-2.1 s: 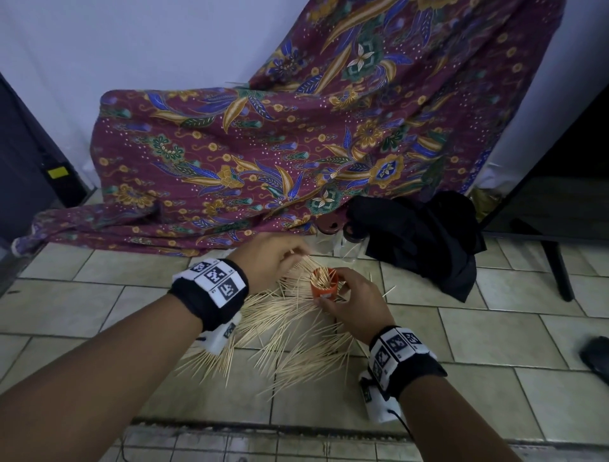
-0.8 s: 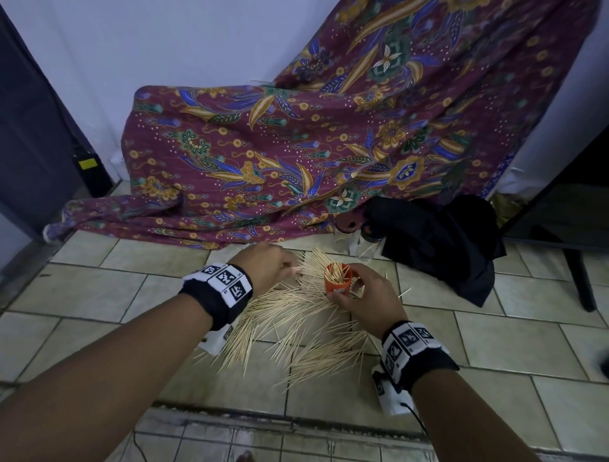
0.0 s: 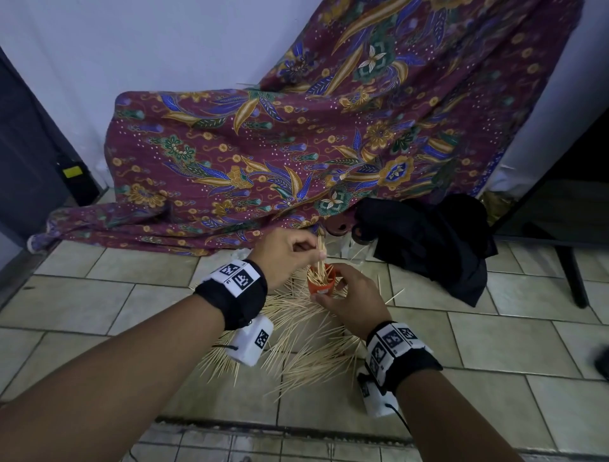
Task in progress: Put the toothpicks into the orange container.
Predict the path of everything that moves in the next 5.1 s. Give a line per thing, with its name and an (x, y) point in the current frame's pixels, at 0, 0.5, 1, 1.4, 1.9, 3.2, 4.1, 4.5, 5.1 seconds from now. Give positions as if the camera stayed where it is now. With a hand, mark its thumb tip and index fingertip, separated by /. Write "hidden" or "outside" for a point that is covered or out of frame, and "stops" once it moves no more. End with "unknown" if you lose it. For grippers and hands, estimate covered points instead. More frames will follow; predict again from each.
orange toothpick container: (322, 283) (322, 283) (323, 282) (326, 282) (328, 281) (330, 277) (325, 278) (318, 272) (306, 276)
bunch of toothpicks: (321, 251) (322, 268) hidden hidden hidden hidden hidden hidden hidden
left hand: (326, 253)/(322, 258) (325, 263)/(327, 257) (318, 255)/(325, 255) (310, 286)/(326, 258) (313, 289)/(333, 263) (320, 283)/(327, 273) (311, 262)/(319, 262) (276, 298)/(279, 274) (259, 299)/(261, 295)
right hand: (314, 296)/(323, 272) (314, 295)/(324, 269) (314, 295)/(324, 270) (317, 293)/(327, 269) (316, 293)/(325, 269) (315, 293)/(325, 270) (315, 293)/(325, 265) (309, 286)/(319, 261) (296, 291)/(307, 264)

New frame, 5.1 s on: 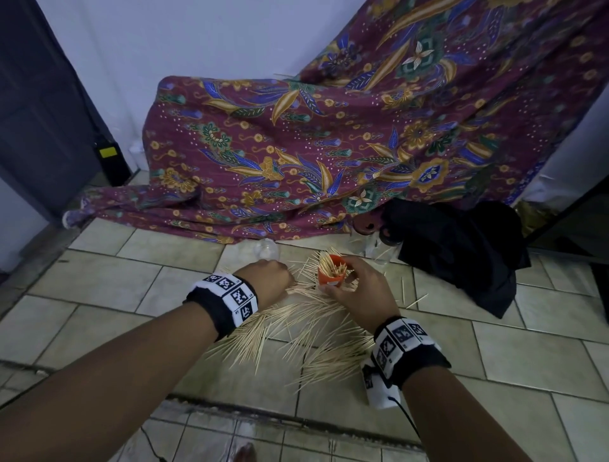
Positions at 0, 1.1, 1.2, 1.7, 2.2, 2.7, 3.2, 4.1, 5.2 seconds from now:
bunch of toothpicks: (297, 287) (296, 279) (298, 274) (324, 254) (331, 264) (333, 259) hidden hidden hidden
left hand: (282, 291)/(284, 287) (291, 279)/(297, 276) (295, 275)/(295, 274) (312, 244)/(307, 247) (324, 241)/(318, 247) (331, 247)/(336, 248) (335, 241)/(344, 232) (320, 276)/(346, 256) (315, 289)/(338, 256)

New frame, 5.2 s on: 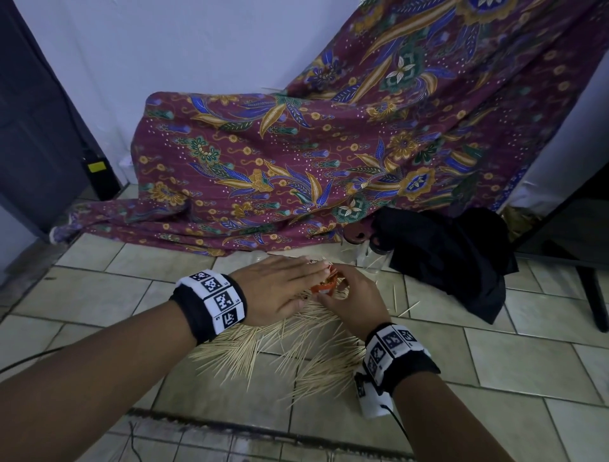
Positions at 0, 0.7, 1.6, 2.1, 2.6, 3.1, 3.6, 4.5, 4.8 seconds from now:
bunch of toothpicks: hidden hidden (271, 310) (264, 300) (271, 294) (291, 256) (318, 266) stops
left hand: (306, 301)/(328, 266) (305, 288)/(325, 257) (272, 338)/(278, 291) (258, 311)/(255, 301) (262, 291)/(260, 293) (288, 259)/(283, 266) (312, 257)/(306, 257) (317, 259)/(326, 255) (317, 255)/(324, 258)

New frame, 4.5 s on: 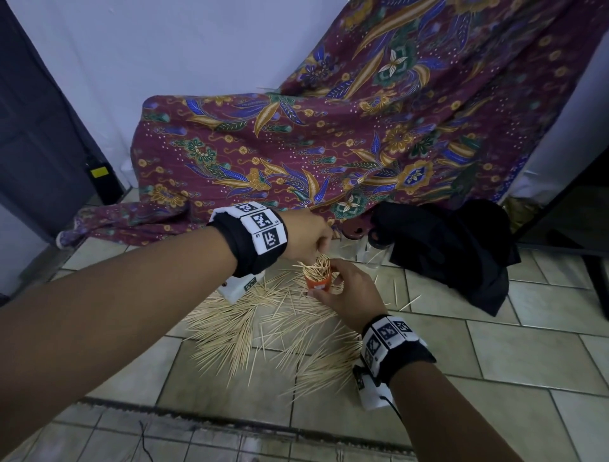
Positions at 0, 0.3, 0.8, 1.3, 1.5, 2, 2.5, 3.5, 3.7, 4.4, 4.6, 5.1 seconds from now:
left hand: (314, 255)/(323, 250) (314, 251)/(321, 254) (309, 254)/(314, 249) (312, 250)/(318, 252) (314, 249)/(317, 251) (314, 258)/(316, 261) (309, 262)/(314, 263) (319, 282)/(319, 279) (317, 263)/(320, 264) (313, 289)/(327, 246) (312, 288)/(327, 251) (307, 282)/(322, 264)

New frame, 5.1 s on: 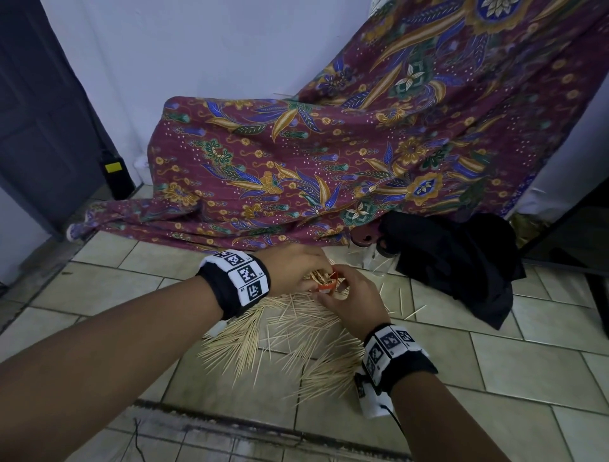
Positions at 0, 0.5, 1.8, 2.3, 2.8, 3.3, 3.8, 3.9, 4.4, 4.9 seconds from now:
orange toothpick container: (327, 283) (328, 279) (323, 278) (322, 276) (317, 276) stops
bunch of toothpicks: hidden hidden hidden hidden hidden (264, 295) (264, 295) (266, 294) (275, 292) (279, 270)
left hand: (317, 286)/(331, 269) (320, 287)/(337, 261) (299, 279)/(312, 255) (309, 299)/(322, 249) (285, 285)/(294, 263) (266, 322)/(252, 284) (264, 319)/(253, 287) (261, 313)/(252, 294) (255, 294)/(263, 296) (274, 273)/(273, 274)

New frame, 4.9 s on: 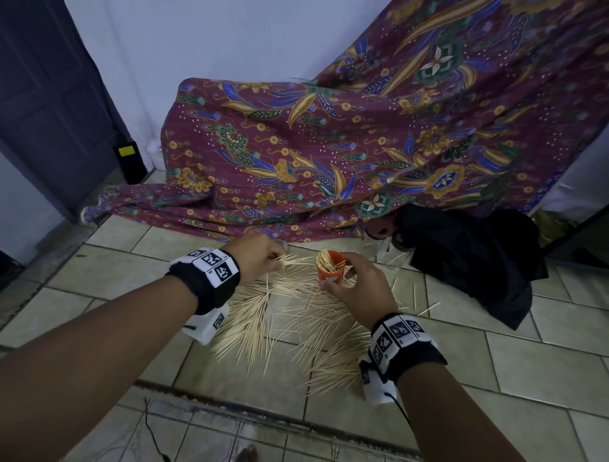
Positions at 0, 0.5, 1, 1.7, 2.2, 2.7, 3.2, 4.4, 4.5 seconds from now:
bunch of toothpicks: (292, 260) (302, 241) (315, 256) (325, 265) (324, 264) (325, 258) hidden hidden hidden
left hand: (286, 263)/(286, 265) (292, 246)/(291, 247) (302, 246)/(291, 246) (333, 255)/(333, 241) (330, 254)/(331, 254) (308, 254)/(315, 254) (342, 244)/(351, 239) (316, 268)/(332, 251) (320, 269)/(337, 254)

